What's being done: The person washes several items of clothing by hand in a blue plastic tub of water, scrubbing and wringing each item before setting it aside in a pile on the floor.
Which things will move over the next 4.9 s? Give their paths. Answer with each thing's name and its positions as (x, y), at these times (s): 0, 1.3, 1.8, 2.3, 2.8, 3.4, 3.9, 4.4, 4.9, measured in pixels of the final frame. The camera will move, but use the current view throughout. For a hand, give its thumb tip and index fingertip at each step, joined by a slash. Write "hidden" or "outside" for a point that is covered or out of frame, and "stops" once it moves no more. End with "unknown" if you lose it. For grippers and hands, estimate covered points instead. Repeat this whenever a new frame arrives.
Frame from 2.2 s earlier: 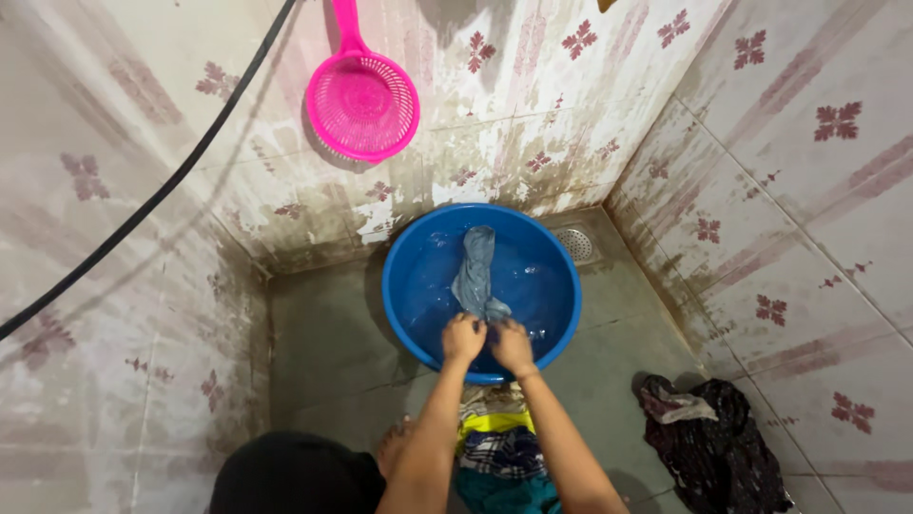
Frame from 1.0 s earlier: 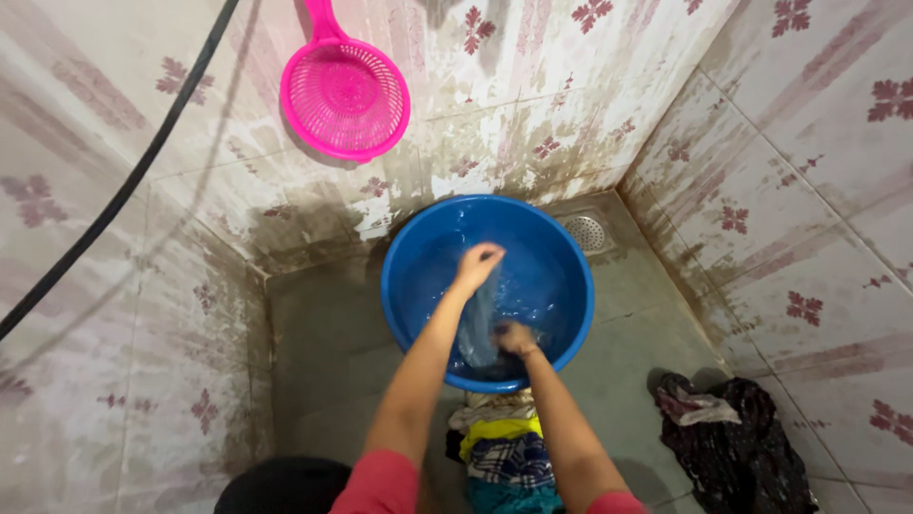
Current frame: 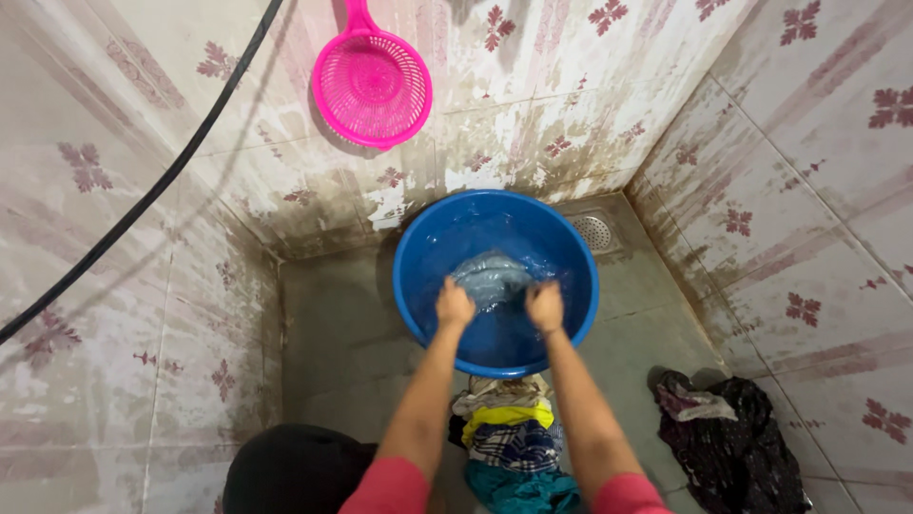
grey-blue cloth: (494, 281) (510, 272) (491, 315) (516, 299) (535, 294) (609, 348) (612, 373) (613, 366) (620, 346)
left hand: (466, 297)/(459, 290) (447, 271)/(452, 261) (475, 349)/(466, 339) (534, 275)/(521, 242) (502, 281)/(506, 273) (541, 376)/(543, 355) (600, 317)/(613, 327) (610, 340)/(608, 325) (601, 308)/(600, 300)
right hand: (529, 284)/(537, 284) (567, 290)/(577, 246) (512, 356)/(512, 349) (523, 281)/(522, 262) (593, 297)/(578, 289) (626, 328)/(622, 310) (636, 358)/(620, 342) (609, 331)/(609, 336) (637, 334)/(635, 334)

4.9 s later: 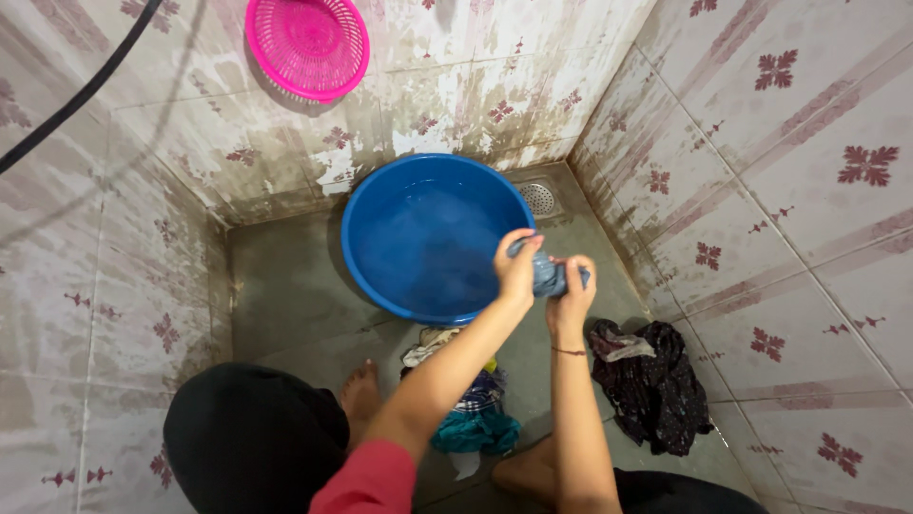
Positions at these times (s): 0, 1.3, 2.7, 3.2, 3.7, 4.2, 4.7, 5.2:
grey-blue cloth: (549, 276) (513, 312) (474, 337) (451, 341) stops
black patterned garment: (659, 390) (659, 390) (659, 390) (670, 376) (668, 378) (645, 383) (697, 340) (508, 241)
left hand: (536, 245)/(534, 238) (522, 339)/(522, 337) (486, 357)/(484, 335) (485, 347)/(489, 340) (495, 353)/(501, 348) (496, 353)/(503, 348) (486, 349)/(492, 344) (477, 344)/(483, 340)
right hand: (563, 263)/(562, 263) (505, 295)/(498, 305) (539, 332)/(545, 327) (643, 357)/(680, 353) (633, 352)/(659, 365) (637, 361)/(639, 369) (730, 341)/(747, 331) (559, 228)/(550, 221)

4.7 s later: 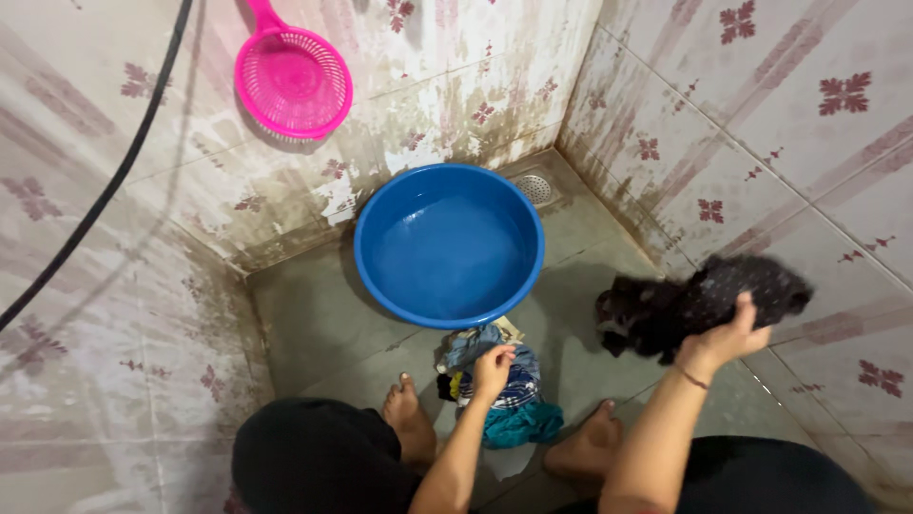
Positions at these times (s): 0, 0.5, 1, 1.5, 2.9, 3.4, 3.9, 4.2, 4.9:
black patterned garment: (713, 303) (510, 242) (473, 246) (460, 235) (451, 265) (450, 271) (450, 269) (448, 273) (447, 257)
left hand: (509, 350)/(514, 344) (500, 347)/(504, 342) (465, 277)/(450, 260) (439, 286)/(422, 268) (446, 315)/(434, 303) (441, 230)/(430, 235) (458, 213)/(452, 220) (467, 207)/(467, 209) (446, 292)/(440, 292)
right hand: (743, 297)/(758, 284) (556, 219)/(546, 215) (492, 275)/(501, 251) (459, 285)/(468, 266) (473, 318)/(474, 290) (503, 248)/(497, 256) (473, 291)/(491, 248) (477, 237)/(481, 216) (475, 294)/(482, 287)

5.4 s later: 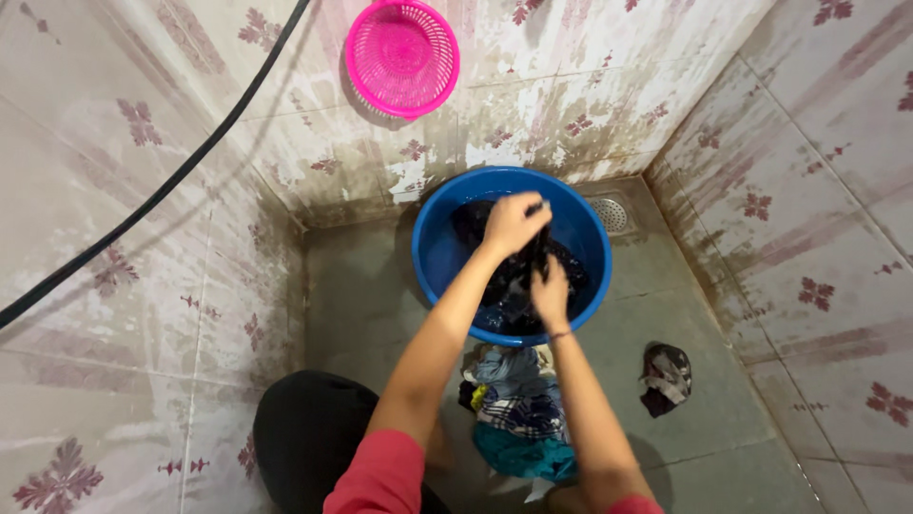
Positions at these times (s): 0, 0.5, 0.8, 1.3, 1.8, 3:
black patterned garment: (516, 274) (519, 261) (545, 260) (525, 275) (519, 267) (544, 282)
left hand: (546, 213)/(538, 210) (529, 309)/(509, 253) (534, 296)/(512, 257) (516, 245)/(511, 243) (540, 319)/(534, 307) (503, 260)/(506, 258)
right hand: (533, 268)/(549, 251) (574, 253)/(567, 239) (650, 214)/(648, 193) (576, 269)/(584, 252) (576, 271)/(571, 267) (603, 314)/(634, 278)

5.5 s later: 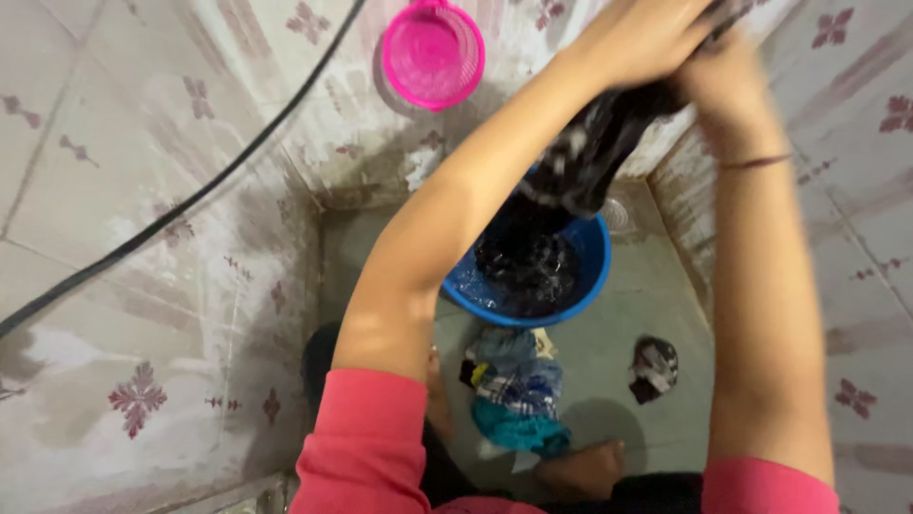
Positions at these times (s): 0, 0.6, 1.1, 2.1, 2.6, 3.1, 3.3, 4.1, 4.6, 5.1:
black patterned garment: (571, 171) (536, 213) (524, 213) (653, 139) (707, 153) (547, 239) (540, 253) (518, 240) (521, 239) (593, 159)
left hand: (714, 25)/(711, 10) (513, 251)/(505, 220) (520, 232)/(511, 222) (593, 259)/(539, 212) (534, 201)/(518, 183) (572, 196)/(579, 184) (561, 213)/(579, 165) (525, 266)/(517, 228) (543, 276)/(532, 220) (538, 283)/(501, 233)
right hand: (672, 41)/(673, 6) (531, 259)/(531, 236) (529, 259)/(533, 252) outside outside (568, 202)/(605, 133) (583, 238)/(579, 229) (525, 246)/(535, 250) (534, 271)/(544, 258) (740, 8)/outside

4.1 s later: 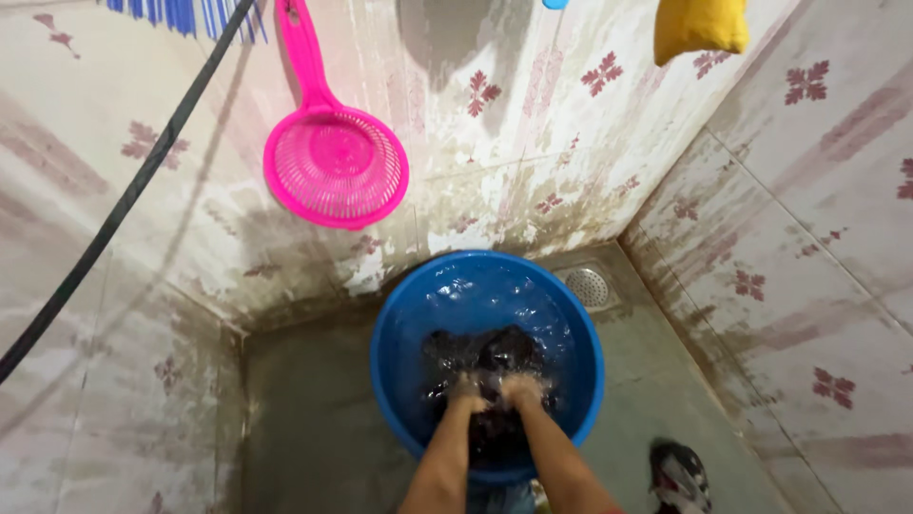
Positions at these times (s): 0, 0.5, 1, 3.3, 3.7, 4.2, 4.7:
black patterned garment: (485, 374) (488, 388) (574, 406) hidden (494, 384) (482, 372) (511, 408)
left hand: (498, 413)/(481, 362) (523, 434)/(498, 363) (518, 454)/(462, 394) (519, 431)/(460, 400) (509, 433)/(476, 402) (501, 427)/(478, 402) (564, 436)/(503, 370)
right hand: (494, 379)/(507, 378) (511, 430)/(520, 407) (770, 219)/(775, 187) unknown

